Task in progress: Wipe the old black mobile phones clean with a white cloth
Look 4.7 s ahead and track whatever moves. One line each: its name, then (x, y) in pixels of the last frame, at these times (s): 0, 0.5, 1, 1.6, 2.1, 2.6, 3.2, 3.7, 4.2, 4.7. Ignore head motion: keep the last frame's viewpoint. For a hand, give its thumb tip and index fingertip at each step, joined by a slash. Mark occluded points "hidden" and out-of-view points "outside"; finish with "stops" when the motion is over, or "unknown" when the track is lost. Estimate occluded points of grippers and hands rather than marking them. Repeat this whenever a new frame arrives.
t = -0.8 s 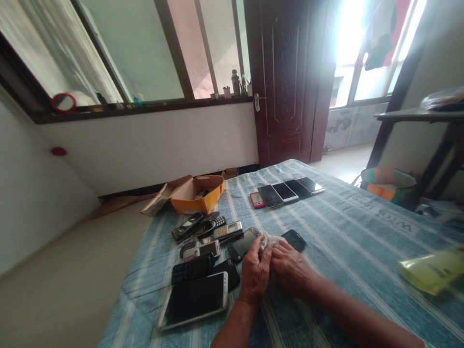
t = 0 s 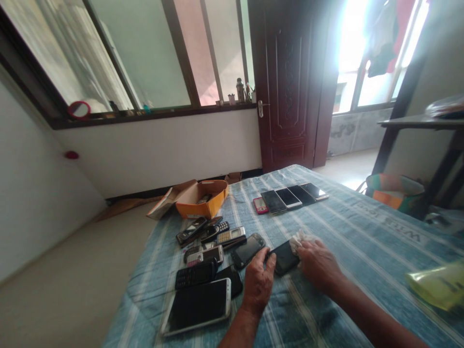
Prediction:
black smartphone: (286, 255) (290, 251) (295, 249) (289, 255) (295, 250) (287, 256) (292, 251) (288, 254) (293, 249) (287, 255)
white cloth: (299, 241) (279, 253) (276, 244) (296, 238) (278, 243) (295, 237) (285, 256) (297, 249) (288, 253) (299, 245)
right hand: (304, 258)/(297, 259) (275, 279)/(265, 272) (274, 263)/(264, 259) (303, 248)/(294, 245) (275, 264)/(265, 259) (299, 253)/(293, 250) (285, 283)/(279, 280) (303, 268)/(297, 270) (289, 277)/(284, 275) (304, 262)/(299, 261)

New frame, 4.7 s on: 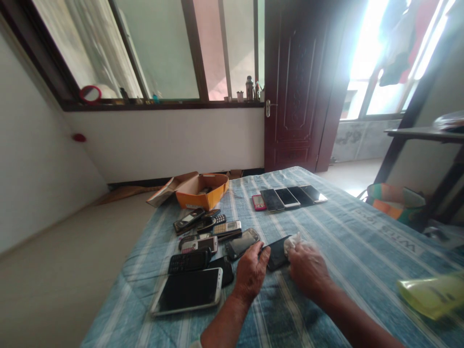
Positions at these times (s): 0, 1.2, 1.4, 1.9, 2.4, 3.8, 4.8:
black smartphone: (280, 251) (278, 252) (289, 246) (279, 253) (277, 256) (291, 245) (274, 252)
white cloth: (292, 244) (288, 237) (278, 241) (289, 238) (282, 239) (274, 240) (282, 240)
left hand: (268, 248)/(266, 244) (268, 247)/(266, 243) (268, 248)/(266, 243) (268, 248)/(267, 244) (268, 248)/(266, 244) (268, 248)/(267, 244) (273, 260)/(267, 244)
right hand: (296, 260)/(291, 260) (290, 249)/(284, 246) (275, 260)/(265, 254) (295, 252)/(285, 249) (282, 256)/(272, 256) (273, 262)/(263, 260) (286, 253)/(276, 251)

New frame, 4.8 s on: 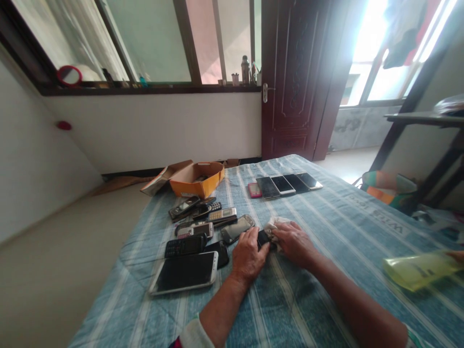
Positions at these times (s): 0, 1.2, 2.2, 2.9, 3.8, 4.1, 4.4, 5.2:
right hand: (279, 237)/(269, 236) (280, 229)/(272, 224) (268, 234)/(265, 237) (280, 225)/(273, 221) (280, 224)/(273, 219) (284, 220)/(278, 215) (285, 221)/(278, 215) (281, 228)/(273, 220)

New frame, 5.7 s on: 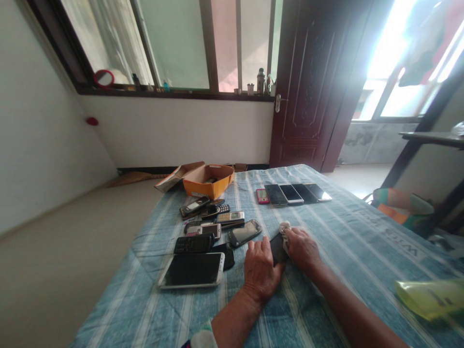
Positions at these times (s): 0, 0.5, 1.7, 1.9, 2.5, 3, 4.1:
left hand: (278, 262)/(267, 240) (281, 262)/(270, 245) (286, 263)/(271, 240) (291, 270)/(275, 242) (283, 265)/(279, 243) (281, 261)/(279, 242) (290, 272)/(286, 244)
right hand: (289, 240)/(285, 238) (288, 242)/(279, 238) (291, 243)/(287, 244) (289, 240)/(284, 239) (288, 246)/(286, 249) (286, 247)/(285, 251) (289, 238)/(286, 228)

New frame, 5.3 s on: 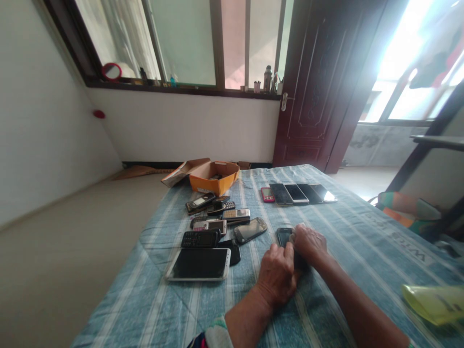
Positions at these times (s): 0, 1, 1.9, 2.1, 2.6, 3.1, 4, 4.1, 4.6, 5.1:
black smartphone: (289, 244) (286, 242) (289, 245) (288, 243) (288, 241) (293, 243) (289, 247) (289, 246) (287, 247) (280, 246)
white cloth: (297, 230) hidden hidden hidden (301, 255) (299, 248) (289, 236) (288, 239) (295, 238) (281, 233)
left hand: (294, 270)/(290, 244) (292, 268)/(291, 243) (293, 267)/(289, 238) (292, 266)/(290, 239) (296, 266)/(293, 239) (295, 257)/(287, 222) (287, 260)/(295, 227) (289, 263)/(292, 226) (291, 264)/(283, 227) (290, 261)/(283, 228)

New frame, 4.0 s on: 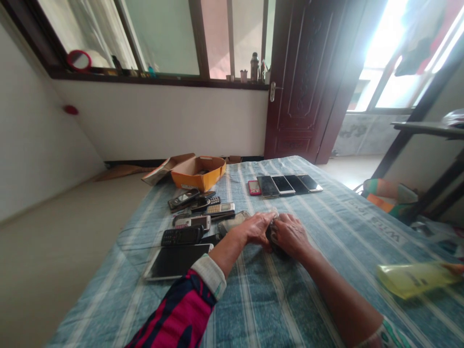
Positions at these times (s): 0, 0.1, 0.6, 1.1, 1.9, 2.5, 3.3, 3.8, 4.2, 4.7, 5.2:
black smartphone: (273, 240) (273, 239) (271, 240) (263, 239) (262, 241) (264, 240) (265, 241) (271, 235) (263, 237) (261, 238) (266, 238)
white cloth: (274, 229) (273, 231) (279, 231) (266, 227) (260, 227) (275, 231) (278, 231) (259, 228) (269, 225) (263, 227) (260, 228)
left hand: (271, 253)/(279, 220) (272, 255)/(276, 219) (275, 257)/(267, 220) (273, 253)/(267, 222) (267, 248)/(261, 225) (268, 252)/(262, 231) (265, 250)/(261, 230) (257, 240)/(256, 229) (267, 242)/(256, 227) (265, 241)/(257, 227) (259, 240)/(257, 228)
right hand: (276, 230)/(275, 229) (275, 231)/(273, 230) (281, 239)/(280, 242) (269, 235)/(265, 235) (264, 242)/(259, 234) (276, 244)/(270, 234) (277, 244)/(273, 237) (262, 242)/(251, 239) (272, 236)/(266, 235) (269, 239)/(262, 238) (265, 241)/(257, 240)

